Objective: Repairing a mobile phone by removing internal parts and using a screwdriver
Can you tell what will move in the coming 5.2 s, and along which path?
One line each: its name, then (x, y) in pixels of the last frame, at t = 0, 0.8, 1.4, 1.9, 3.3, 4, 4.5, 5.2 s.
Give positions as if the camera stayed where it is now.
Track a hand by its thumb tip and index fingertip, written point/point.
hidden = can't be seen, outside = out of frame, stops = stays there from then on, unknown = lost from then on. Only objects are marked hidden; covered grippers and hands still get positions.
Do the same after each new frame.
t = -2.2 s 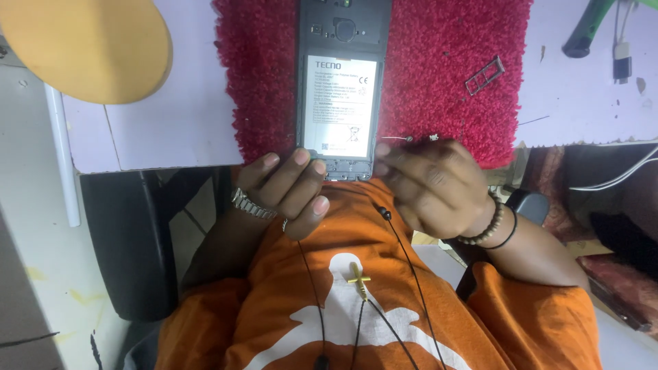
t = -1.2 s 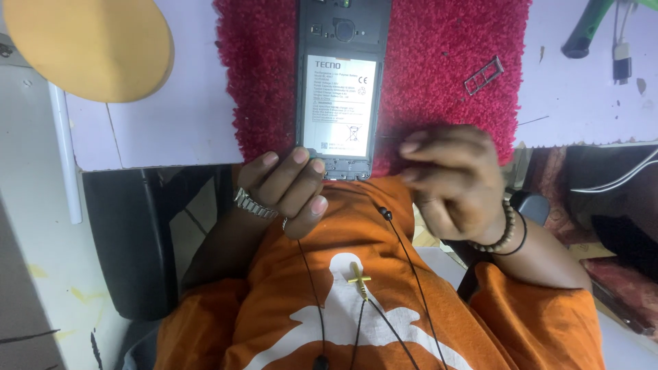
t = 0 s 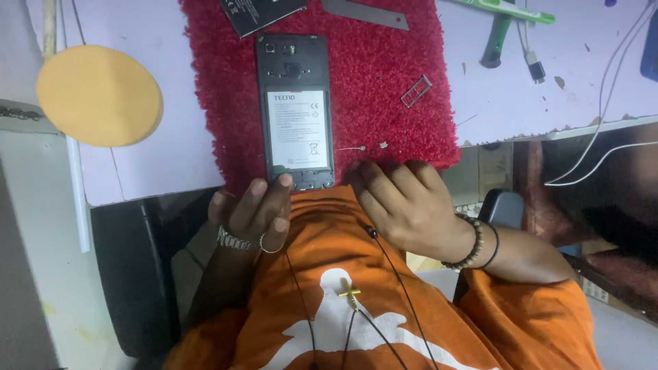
Tecno phone with back cover removed: (295, 111) (291, 120) (295, 123) (298, 121) (304, 119) (285, 126) stops
flat black phone battery: (261, 10) (261, 10) (261, 10) (261, 10) (261, 10) (246, 13) outside outside
thin metal SIM ejector pin: (353, 149) (349, 147) (386, 101) (417, 62) (432, 66) stops
left hand: (289, 187)/(289, 218) (313, 216)/(278, 225) (309, 202)/(278, 213) (310, 199)/(284, 213) (291, 210)/(288, 211) (298, 240)/(268, 214) (291, 234)/(265, 214) (326, 234)/(303, 209)
right hand: (363, 193)/(355, 174) (353, 149)/(361, 147) (429, 65)/(434, 69) (427, 67)/(428, 70) unknown

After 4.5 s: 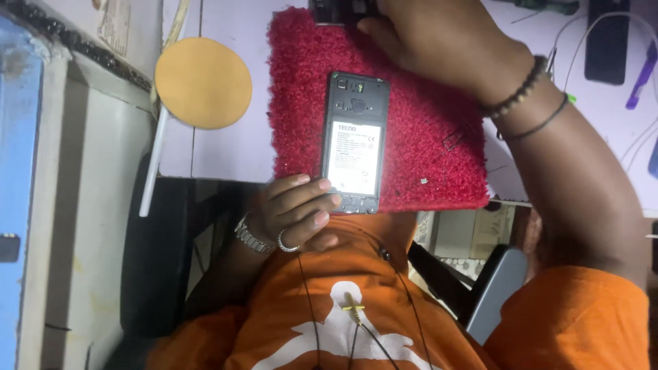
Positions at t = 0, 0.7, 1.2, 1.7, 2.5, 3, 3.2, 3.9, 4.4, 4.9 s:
Tecno phone with back cover removed: (354, 142) (358, 141) (388, 136) (406, 135) (406, 135) (406, 135) (406, 135) (406, 135) (406, 135) (418, 123)
green-handled screwdriver: (545, 96) (545, 96) (545, 96) (545, 96) (474, 77) (405, 58) (406, 61) (382, 88) (390, 85) (496, 118)
left hand: (334, 242)/(322, 216) (365, 249)/(355, 220) (360, 258)/(353, 227) (365, 243)/(357, 230) (373, 227)/(369, 208) (378, 224)/(377, 193) (373, 198)/(373, 194) (373, 195)/(373, 192) (374, 195)/(373, 192) (375, 188)/(381, 185)
right hand: (368, 32)/(384, 15) (362, 132)/(329, 116) (425, 144)/(364, 106) (579, 73)/(598, 84) unknown

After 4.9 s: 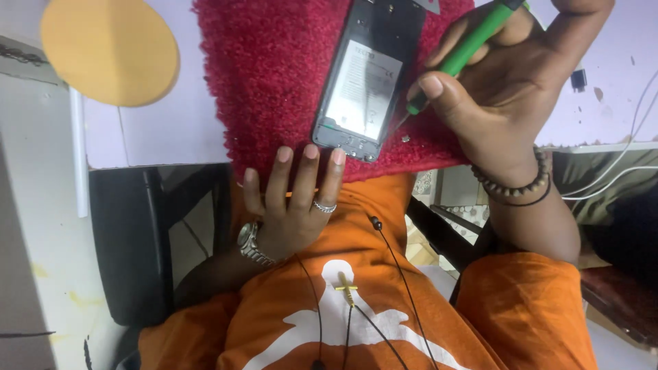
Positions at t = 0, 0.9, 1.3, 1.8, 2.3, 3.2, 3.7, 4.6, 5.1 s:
green-handled screwdriver: (460, 57) (454, 58) (458, 66) (461, 130) (450, 145) (442, 149) (437, 150) (437, 162) (452, 145)
left hand: (337, 157)/(337, 155) (350, 153)/(351, 151) (349, 153)/(351, 151) (352, 154)/(353, 151) stops
right hand: (407, 70)/outside (415, 75)/(506, 17) (418, 87)/(517, 23) (449, 167)/(425, 149) (407, 168)/(418, 138) (414, 175)/(439, 139) (406, 168)/(411, 138) (407, 213)/(436, 151) (409, 175)/(445, 137)

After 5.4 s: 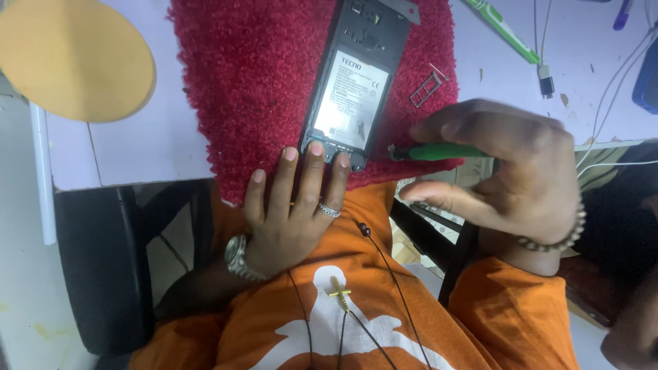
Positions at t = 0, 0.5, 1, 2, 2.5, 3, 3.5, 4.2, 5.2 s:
Tecno phone with back cover removed: (355, 85) (358, 80) (355, 79) (355, 81) (358, 81) (360, 83) (356, 83) (355, 84) (335, 101)
green-handled screwdriver: (440, 151) (441, 153) (403, 177) (430, 168) (432, 162) (425, 160) (426, 170) (444, 171) (294, 2)
left hand: (340, 166)/(343, 157) (335, 169)/(342, 154) (340, 170)/(343, 152) (339, 174)/(344, 154) (341, 169)/(344, 154) (341, 172)/(345, 153) (339, 167)/(343, 153) (336, 171)/(343, 155) (326, 173)/(324, 170)
right hand: (408, 191)/(422, 143) (408, 189)/(427, 156) (384, 202)/(417, 176) (429, 216)/(425, 189) (394, 186)/(430, 166) (397, 185)/(399, 154) (387, 185)/(425, 163) (393, 186)/(414, 194) outside

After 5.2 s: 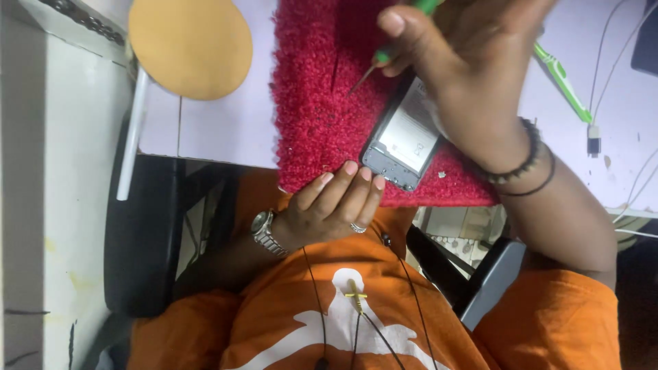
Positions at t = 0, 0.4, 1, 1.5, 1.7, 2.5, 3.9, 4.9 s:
Tecno phone with back cover removed: (413, 118) (413, 118) (413, 118) (413, 118) (419, 112) (419, 111) (420, 108) (424, 107)
green-handled screwdriver: (409, 26) (401, 28) (414, 36) (454, 62) (447, 64) (446, 64) (448, 71) (458, 99)
right hand: (390, 15)/outside (368, 35)/outside (377, 50)/outside (413, 71)/(521, 5) (404, 75)/(502, 19) (404, 80)/(494, 21) (410, 84)/(509, 25) (412, 100)/(533, 63)

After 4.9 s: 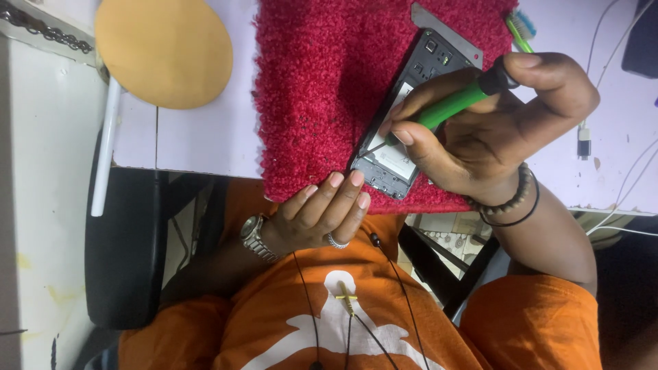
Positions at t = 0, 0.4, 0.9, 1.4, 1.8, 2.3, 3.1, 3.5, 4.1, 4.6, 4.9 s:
Tecno phone with back cover removed: (408, 115) (411, 114) (410, 121) (406, 124) (405, 126) (402, 125) (404, 124) (403, 127) (404, 122) (400, 133) (401, 138)
green-handled screwdriver: (442, 110) (435, 135) (406, 160) (382, 174) (409, 157) (407, 164) (409, 167) (415, 153) (397, 166) (409, 94) (402, 34)
left hand: (363, 201)/(364, 197) (372, 197)/(374, 192) (369, 200)/(370, 192) (366, 193)/(367, 192) (380, 209)/(381, 202) (414, 232)/(430, 196) (409, 232)/(427, 198) (401, 228)/(429, 195) (403, 224)/(426, 193) (397, 219)/(433, 194) (392, 222)/(435, 206)
right hand: (396, 108)/(518, 77) (413, 181)/(484, 114) (392, 174)/(379, 150) (413, 183)/(377, 172) (379, 182)/(402, 141) (381, 181)/(406, 138) (370, 191)/(393, 142) (370, 180)/(422, 123) (365, 191)/(373, 154) (361, 120)/(415, 64) (374, 9)/outside

